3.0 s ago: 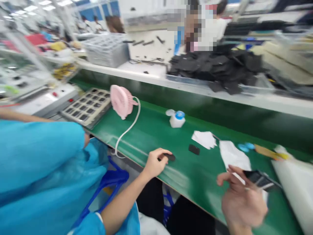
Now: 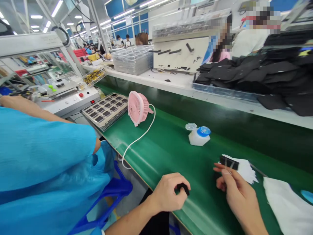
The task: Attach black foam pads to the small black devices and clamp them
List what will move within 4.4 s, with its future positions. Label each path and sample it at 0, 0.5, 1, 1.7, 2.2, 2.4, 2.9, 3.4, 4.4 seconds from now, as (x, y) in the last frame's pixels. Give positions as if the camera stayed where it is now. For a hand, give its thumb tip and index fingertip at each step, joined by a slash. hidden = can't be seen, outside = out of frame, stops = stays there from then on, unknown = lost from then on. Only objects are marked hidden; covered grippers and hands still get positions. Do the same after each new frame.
black foam pad: (183, 189) (186, 186) (185, 183) (185, 187) (184, 185) (187, 186) (186, 189) (189, 190) (190, 192)
black binder clip: (229, 164) (217, 162) (217, 162) (216, 163) (217, 163) (217, 163) (202, 178) (202, 170) (205, 176)
left hand: (182, 190)/(190, 192) (185, 185)/(192, 189) (191, 186)/(195, 188) (190, 188)/(191, 193) (192, 190)/(192, 189) (194, 192)/(194, 190) (191, 189)/(200, 188) (190, 190)/(198, 191) (188, 194)/(199, 194)
right hand: (219, 167)/(213, 169) (217, 166)/(222, 173) (216, 166)/(223, 163) (212, 167)/(218, 170) (214, 167)/(223, 162) (212, 169)/(221, 159) (202, 182)/(200, 175) (207, 173)/(213, 187) (206, 169)/(222, 193)

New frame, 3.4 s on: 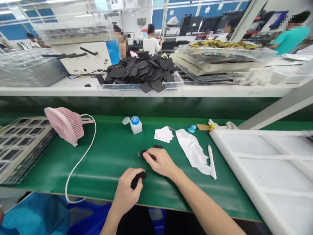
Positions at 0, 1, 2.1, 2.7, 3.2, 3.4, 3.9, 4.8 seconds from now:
black foam pad: (139, 178) (138, 179) (138, 181) (138, 180) (137, 181) (137, 182) (127, 177) (153, 177)
small black and rose-gold device: hidden hidden hidden hidden hidden (59, 183) (59, 183) (109, 170)
left hand: (140, 177)/(145, 172) (139, 181)/(145, 175) (140, 184)/(145, 176) (140, 184)/(145, 177) (141, 181)/(145, 177) (142, 180)/(144, 178) (134, 173)/(135, 171) (121, 163)/(115, 159)
right hand: (144, 154)/(151, 162) (144, 151)/(159, 161) (145, 152)/(159, 159) (144, 153)/(155, 163) (144, 154)/(150, 159) (144, 153)/(149, 158) (132, 176)/(133, 170) (190, 160)/(191, 155)

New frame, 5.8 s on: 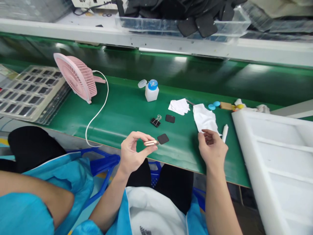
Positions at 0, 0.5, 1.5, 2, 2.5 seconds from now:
black foam pad: (163, 138) (163, 138) (164, 139) (165, 143) (161, 145)
left hand: (157, 146)/(148, 141) (157, 150)/(155, 143) (149, 140)/(147, 134) (154, 140)/(148, 135) (139, 144)/(145, 135)
right hand: (200, 133)/(201, 130) (200, 133)/(201, 131) (163, 142)/(163, 137) (163, 142)/(160, 144) (164, 144)/(161, 142)

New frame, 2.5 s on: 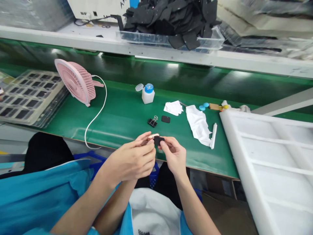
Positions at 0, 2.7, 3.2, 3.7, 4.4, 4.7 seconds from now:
black foam pad: (159, 141) hidden hidden hidden (165, 137) (164, 137)
small black and rose-gold device: (154, 137) (44, 117) stops

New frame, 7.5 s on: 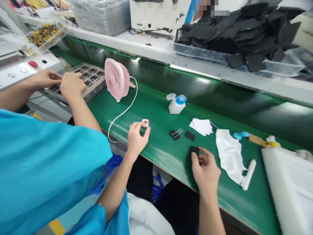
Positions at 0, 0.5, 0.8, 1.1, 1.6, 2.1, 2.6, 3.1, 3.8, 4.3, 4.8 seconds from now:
black foam pad: (194, 152) (195, 152) (200, 154) (198, 170) (185, 161) (183, 162) (181, 161) (180, 161) (163, 151) (158, 142) (166, 146)
black binder clip: (175, 134) (175, 134) (175, 134) (175, 134) (175, 134) (175, 134) (175, 134) (175, 134) (177, 133) (184, 146) (178, 153)
small black and rose-gold device: (145, 123) (147, 127) (169, 147) (181, 158) (184, 157) (183, 162) (184, 162) (182, 162) (167, 152) (162, 141) (171, 146)
left hand: (150, 129)/(148, 126) (151, 128)/(149, 120) (169, 150)/(168, 145) (180, 161)/(181, 157) (184, 160)/(182, 153) (182, 159)/(182, 155) (184, 164)/(182, 157) (184, 163)/(180, 155) (167, 153)/(162, 147) (162, 142)/(158, 138) (169, 147)/(166, 143)
right hand: (194, 153)/(198, 149) (195, 152)/(199, 149) (200, 153)/(200, 154) (198, 168)/(197, 163) (186, 163)/(188, 162) (183, 163)/(186, 160) (182, 164)/(184, 160) (180, 165)/(180, 158) (182, 132)/(184, 134) (193, 149)/(189, 153) (189, 153)/(177, 153)

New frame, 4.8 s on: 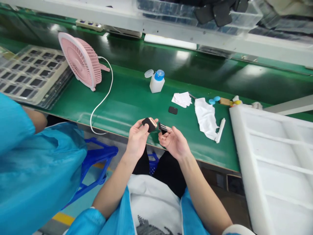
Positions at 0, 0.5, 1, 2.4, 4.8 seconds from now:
black foam pad: (149, 125) (159, 131) (152, 128) (156, 130) (179, 132)
black binder clip: (163, 129) (165, 133) (160, 130) (163, 132) outside
small black and rose-gold device: (152, 123) (160, 129) (154, 125) (158, 127) (179, 133)
left hand: (151, 124)/(149, 122) (161, 130)/(156, 126) (155, 127)/(151, 125) (159, 130)/(155, 126) (185, 135)/(180, 127)
right hand: (171, 126)/(161, 129) (171, 118)/(163, 128) (173, 117)/(162, 131) (177, 119)/(167, 132) outside

